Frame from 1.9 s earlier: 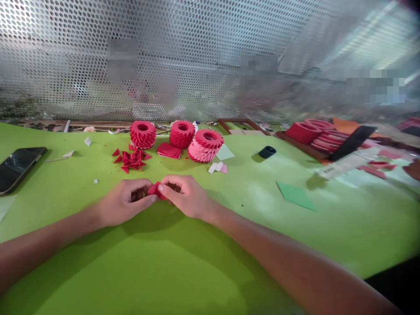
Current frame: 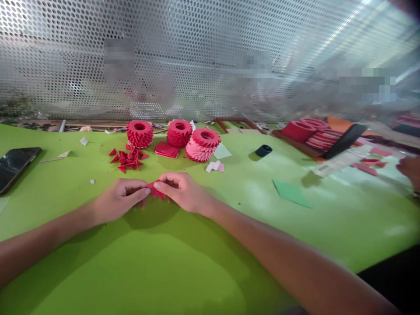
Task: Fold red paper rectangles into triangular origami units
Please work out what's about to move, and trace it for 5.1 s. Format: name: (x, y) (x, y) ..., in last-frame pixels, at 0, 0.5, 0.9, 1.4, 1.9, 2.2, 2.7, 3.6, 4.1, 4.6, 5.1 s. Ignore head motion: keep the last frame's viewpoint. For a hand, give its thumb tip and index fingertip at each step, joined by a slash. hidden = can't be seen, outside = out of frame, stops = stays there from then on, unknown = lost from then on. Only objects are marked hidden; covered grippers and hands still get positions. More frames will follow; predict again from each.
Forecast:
left hand: (152, 191)/(147, 206) (151, 188)/(150, 196) (151, 189)/(149, 198) (151, 191)/(145, 205) (155, 197)/(147, 207) (145, 183)/(146, 197) (142, 193)/(148, 189) (144, 187)/(144, 192) stops
right hand: (153, 184)/(158, 194) (154, 183)/(156, 191) (153, 185)/(157, 192) (154, 189)/(158, 195) (152, 193)/(156, 197) (154, 189)/(159, 196) (152, 193)/(155, 199) (156, 184)/(156, 197) (154, 184)/(154, 195) (154, 182)/(155, 197) (157, 181)/(158, 195)

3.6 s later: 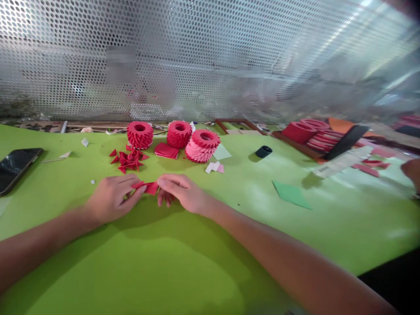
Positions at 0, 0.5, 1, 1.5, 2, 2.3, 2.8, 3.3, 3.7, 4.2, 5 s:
red origami paper: (148, 187) (148, 189) (148, 188) (148, 186) (147, 187) (148, 184) (152, 193) (148, 196) (147, 196) (148, 196) (150, 200)
left hand: (143, 187)/(143, 193) (143, 189)/(142, 194) (143, 188)/(142, 193) (143, 186)/(141, 192) (144, 187)/(142, 192) (145, 188)/(147, 186) (142, 192)/(150, 194) (150, 190)/(146, 203) (148, 188)/(139, 204) (149, 189)/(140, 204) (150, 193)/(143, 207)
right hand: (154, 184)/(155, 198) (153, 184)/(153, 195) (153, 183)/(154, 197) (155, 181)/(156, 195) (152, 184)/(153, 195) (154, 181)/(156, 194) (155, 182)/(155, 193) (152, 187)/(152, 196) (150, 192)/(152, 198) stops

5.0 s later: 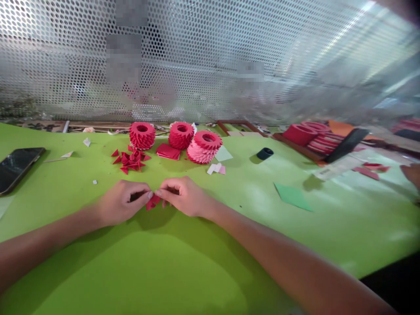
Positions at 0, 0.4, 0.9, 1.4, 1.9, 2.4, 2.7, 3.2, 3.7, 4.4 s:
red origami paper: (153, 200) (150, 192) (151, 192) (154, 192) (154, 192) (154, 193) (155, 192) (155, 189) (157, 192) (158, 190)
left hand: (153, 194)/(146, 207) (152, 186)/(146, 198) (152, 186)/(146, 202) (153, 187)/(145, 202) (153, 189)/(146, 202) (154, 187)/(147, 202) (156, 187)/(148, 200) (153, 186)/(146, 199) (155, 189)/(146, 203) (152, 195)/(155, 183)

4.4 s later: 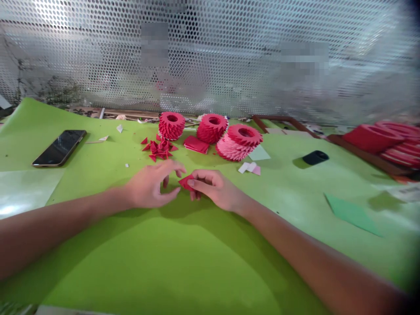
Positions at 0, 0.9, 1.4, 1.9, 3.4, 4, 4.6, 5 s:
red origami paper: (186, 183) (187, 182) (190, 177) (188, 177) (180, 177) (181, 175) (181, 172) (180, 171)
left hand: (179, 187)/(183, 176) (180, 180)/(180, 180) (183, 185)/(181, 179) (183, 181)/(179, 186) (182, 174)/(179, 185) (181, 173)/(179, 184) (179, 172)/(175, 185) (182, 175)/(177, 184)
right hand: (184, 183)/(186, 190) (184, 183)/(185, 191) (185, 179)/(186, 187) (183, 181)/(185, 190) (186, 181)/(182, 181) (185, 179)/(185, 178) (185, 173)/(189, 168) (184, 173)/(187, 170)

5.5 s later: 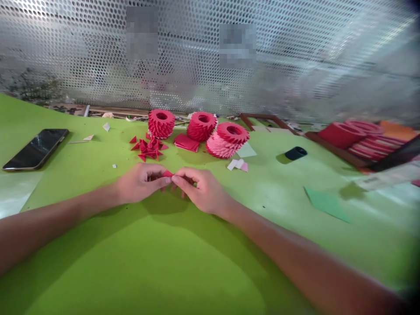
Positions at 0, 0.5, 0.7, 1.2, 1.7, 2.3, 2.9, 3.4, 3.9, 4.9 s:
red origami paper: (167, 176) (171, 175) (172, 176) (169, 178) (172, 177) (174, 185) (173, 175) (174, 186) (173, 179) (170, 177)
left hand: (172, 179)/(167, 188) (172, 178)/(168, 189) (172, 181)/(167, 191) (170, 179)/(165, 190) (171, 176)/(164, 190) (174, 189)/(168, 197) (171, 178)/(161, 190) (174, 188)/(164, 196) (173, 181)/(166, 190) (170, 176)/(170, 183)
right hand: (173, 178)/(174, 187) (174, 178)/(178, 189) (175, 180)/(179, 191) (173, 183)/(176, 191) (172, 177)/(176, 188) (172, 181)/(178, 193) (174, 178)/(178, 188) (172, 181)/(180, 192) (172, 184)/(178, 193) (188, 155)/(186, 151)

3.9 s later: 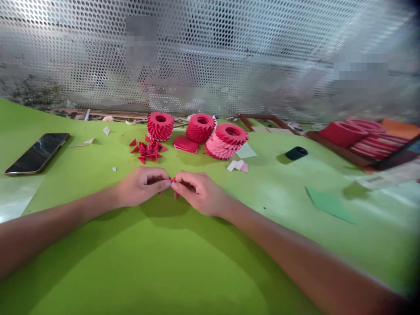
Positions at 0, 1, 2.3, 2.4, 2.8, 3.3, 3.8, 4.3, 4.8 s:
red origami paper: (186, 144) (186, 144) (181, 142) (181, 141) (182, 134) (175, 183) (174, 176) stops
left hand: (172, 183)/(166, 192) (169, 178)/(169, 185) (170, 178)/(170, 187) (170, 178)/(170, 187) (168, 177)/(170, 177) (170, 183)/(170, 183) (168, 175)/(167, 177) stops
right hand: (172, 186)/(178, 195) (187, 156)/(186, 153) (188, 139)/(192, 143) (188, 140)/(192, 145) (191, 132)/(193, 139) (176, 175)/(177, 182) (175, 179)/(173, 180) stops

